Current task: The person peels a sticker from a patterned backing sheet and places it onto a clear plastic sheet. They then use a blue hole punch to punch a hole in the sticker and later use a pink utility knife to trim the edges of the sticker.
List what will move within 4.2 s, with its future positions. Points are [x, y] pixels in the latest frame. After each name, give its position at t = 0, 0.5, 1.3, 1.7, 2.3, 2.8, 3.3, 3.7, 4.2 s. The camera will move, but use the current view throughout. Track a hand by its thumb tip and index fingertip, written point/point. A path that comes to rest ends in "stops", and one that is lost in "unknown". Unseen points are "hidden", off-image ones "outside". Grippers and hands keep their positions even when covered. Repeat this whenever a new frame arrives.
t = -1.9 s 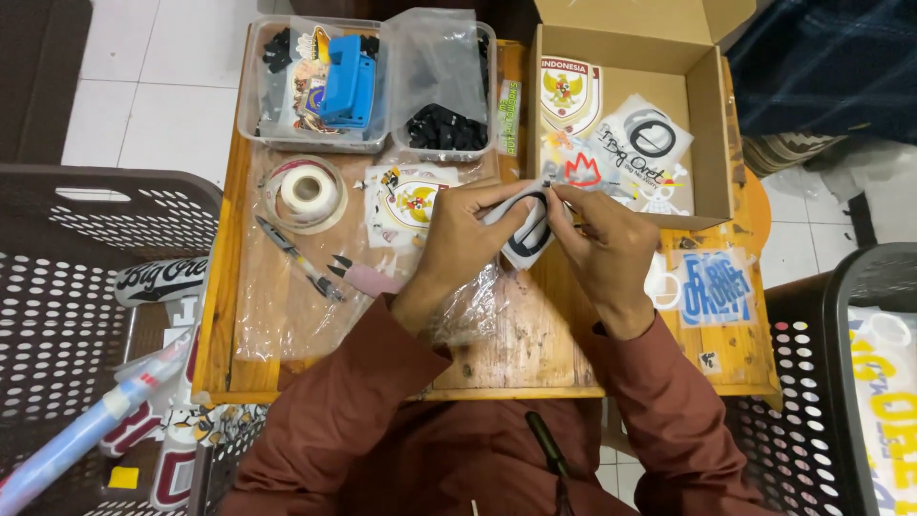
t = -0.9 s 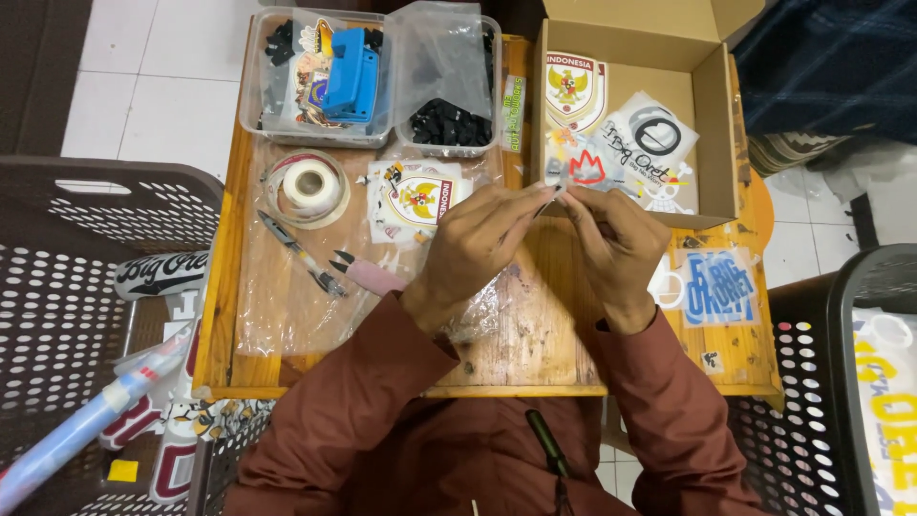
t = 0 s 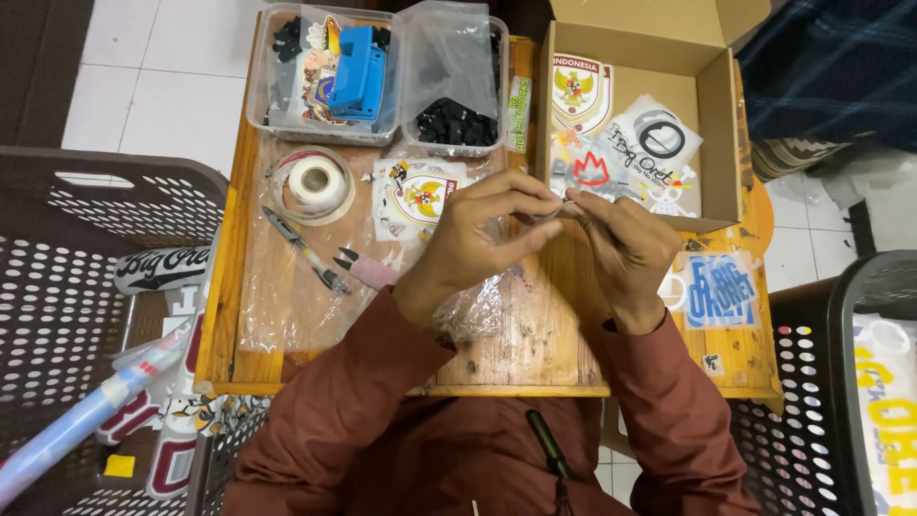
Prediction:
black ring logo stickers with metal clasp: [545, 214] [538, 256] [531, 240] [538, 233] [504, 226] [518, 212] [527, 210] [526, 208] [509, 221]
left hand: [560, 226]/[562, 210] [535, 223]/[541, 212] [521, 195]/[523, 190] [498, 175]/[501, 172] [489, 161]/[498, 163] [505, 183]/[515, 152] [515, 183]/[518, 159] stops
right hand: [570, 203]/[573, 196] [552, 218]/[550, 215] [536, 213]/[548, 205] [540, 214]/[535, 206] [539, 227]/[524, 213] [552, 207]/[549, 200] [550, 198]/[548, 194] [549, 192]/[546, 186] [542, 189]/[539, 186]

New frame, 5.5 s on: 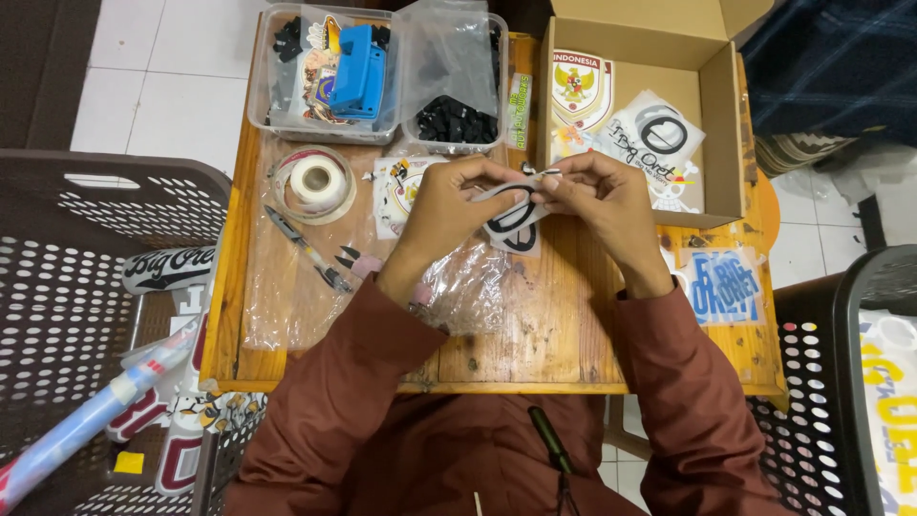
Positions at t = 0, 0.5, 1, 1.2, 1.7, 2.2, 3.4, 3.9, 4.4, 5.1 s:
black ring logo stickers with metal clasp: [510, 206] [530, 221] [556, 274] stops
square sticker with black ring logo: [517, 235] [517, 235] [517, 235] [517, 235] [409, 226] [284, 238] [267, 216] [451, 159] [453, 160] [443, 178]
blue hole punch: [357, 72] [357, 72] [357, 72] [357, 72] [357, 72] [357, 72] [375, 10] [522, 144] [529, 194] [512, 151]
left hand: [522, 196]/[523, 174] [537, 233]/[544, 223] [510, 228]/[483, 225] [510, 228]/[489, 225] [419, 216]/[407, 207] [336, 211]/[322, 209] [327, 183]/[319, 176] [474, 149]/[467, 139] [476, 145]/[480, 157] [484, 166]/[488, 153]
right hand: [544, 181]/[547, 170] [564, 253]/[568, 216] [556, 316]/[565, 297] [560, 318]/[565, 304] [548, 323]/[554, 294] [420, 103]/[413, 89] outside [519, 103]/[512, 116] [497, 236]/[531, 178] [516, 204]/[513, 145]

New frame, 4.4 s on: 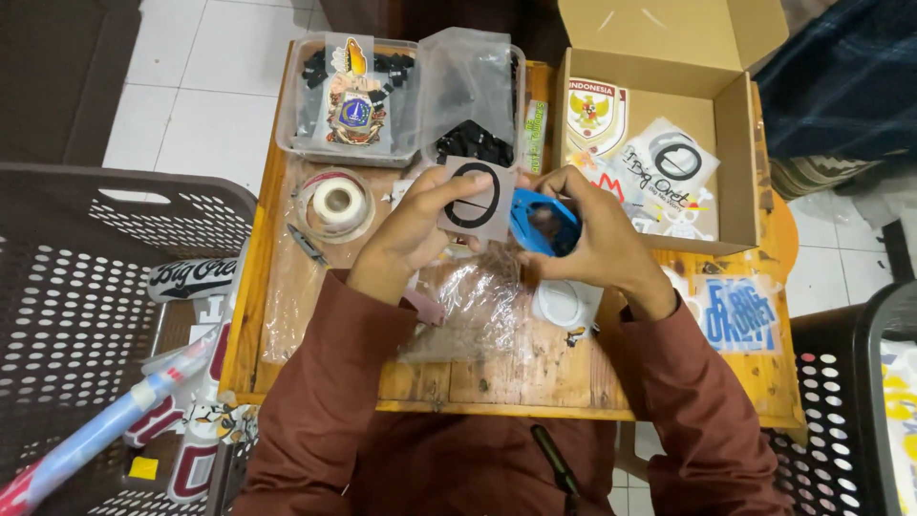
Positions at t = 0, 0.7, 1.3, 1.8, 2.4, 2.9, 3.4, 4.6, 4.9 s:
square sticker with black ring logo: [474, 198] [467, 215] [498, 224] [473, 194] [476, 202] [479, 203] [482, 210] [494, 221] [493, 224]
blue hole punch: [545, 222] [529, 181] [558, 211] [563, 199] [560, 208] [556, 216] [561, 221] [598, 223] [592, 218]
left hand: [494, 175]/[497, 186] [502, 196]/[505, 183] [524, 224]/[526, 216] [502, 185]/[496, 186] [519, 199]/[511, 189] [520, 207]/[517, 196] [518, 214]/[519, 205] [533, 257]/[529, 249] [530, 253]/[527, 245]
right hand: [512, 262]/[547, 206] [532, 231]/[530, 175] [563, 201]/[541, 169] [541, 226]/[577, 144] [532, 235]/[570, 167] [530, 240]/[567, 182] [533, 236]/[571, 188] [562, 250]/[576, 256] [553, 252]/[573, 250]

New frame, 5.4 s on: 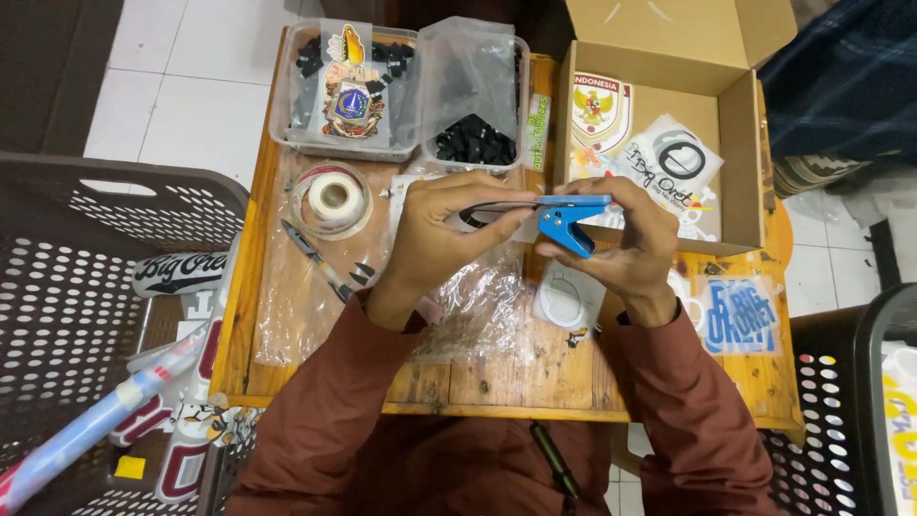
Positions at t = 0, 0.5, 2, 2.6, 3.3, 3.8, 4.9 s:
left hand: [531, 213]/[533, 199] [534, 220]/[539, 200] [534, 222]/[541, 199] [534, 221]/[539, 202] [537, 222]/[540, 203] [537, 221]/[541, 205] [542, 253]/[539, 186]
right hand: [538, 247]/[586, 190] [536, 247]/[582, 199] [540, 252]/[585, 201] [543, 255]/[587, 197] [544, 254]/[590, 200] [545, 253]/[590, 202] [547, 258]/[588, 211]

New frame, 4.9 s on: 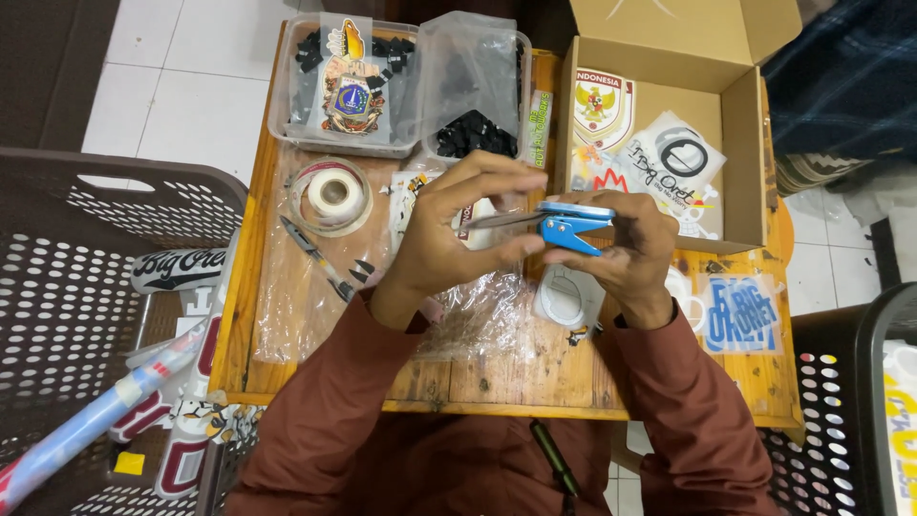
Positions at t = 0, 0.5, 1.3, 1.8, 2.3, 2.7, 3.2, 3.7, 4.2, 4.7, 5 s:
square sticker with black ring logo: [502, 219] [492, 223] [491, 219] [495, 212] [499, 205] [497, 199] [494, 210] [492, 209] [496, 206] [497, 222] [503, 229]
blue hole punch: [573, 226] [561, 226] [557, 230] [559, 233] [563, 225] [557, 211] [563, 211] [562, 217] [560, 219] [549, 234] [549, 248]
left hand: [545, 249]/[543, 182] [539, 259]/[540, 206] [537, 252]/[537, 207] [540, 240]/[539, 189] [521, 205]/[521, 200] [525, 187]/[518, 188] [537, 207]/[531, 202] [531, 213]/[526, 202] [540, 251]/[537, 185] [527, 257]/[537, 218] [536, 271]/[540, 233]
right hand: [549, 255]/[591, 207] [551, 254]/[586, 215] [552, 248]/[578, 229] [551, 243]/[581, 229] [546, 235]/[567, 195] [540, 230]/[564, 185] [546, 246]/[581, 185] [548, 248]/[574, 201] [555, 241]/[579, 215] [540, 254]/[559, 236] [537, 271]/[557, 249]

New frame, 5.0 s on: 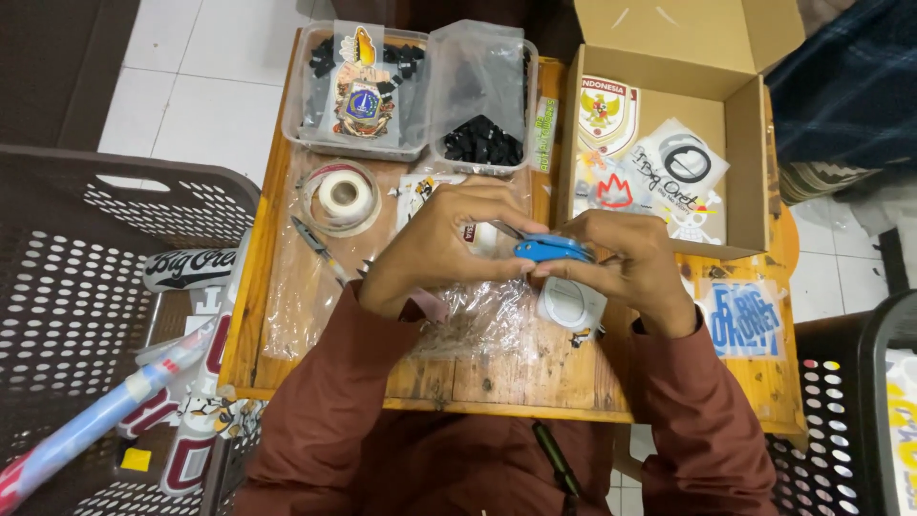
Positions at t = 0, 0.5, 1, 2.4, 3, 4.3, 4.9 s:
square sticker with black ring logo: [506, 229] [501, 222] [506, 190] [503, 205] [515, 238] [514, 195] [514, 196]
blue hole punch: [552, 249] [566, 241] [570, 239] [562, 224] [569, 195] [562, 222] [556, 232]
left hand: [538, 271]/[543, 234] [539, 272]/[553, 211] [526, 204]/[526, 189] [525, 210]/[525, 198] [544, 240]/[534, 235] [528, 214]/[519, 198] [527, 207]/[519, 187]
right hand: [539, 272]/[559, 251] [552, 254]/[569, 230] [564, 211]/[563, 185] [548, 247]/[571, 196] [559, 226]/[579, 189] [549, 247]/[571, 192] [541, 246]/[584, 206]

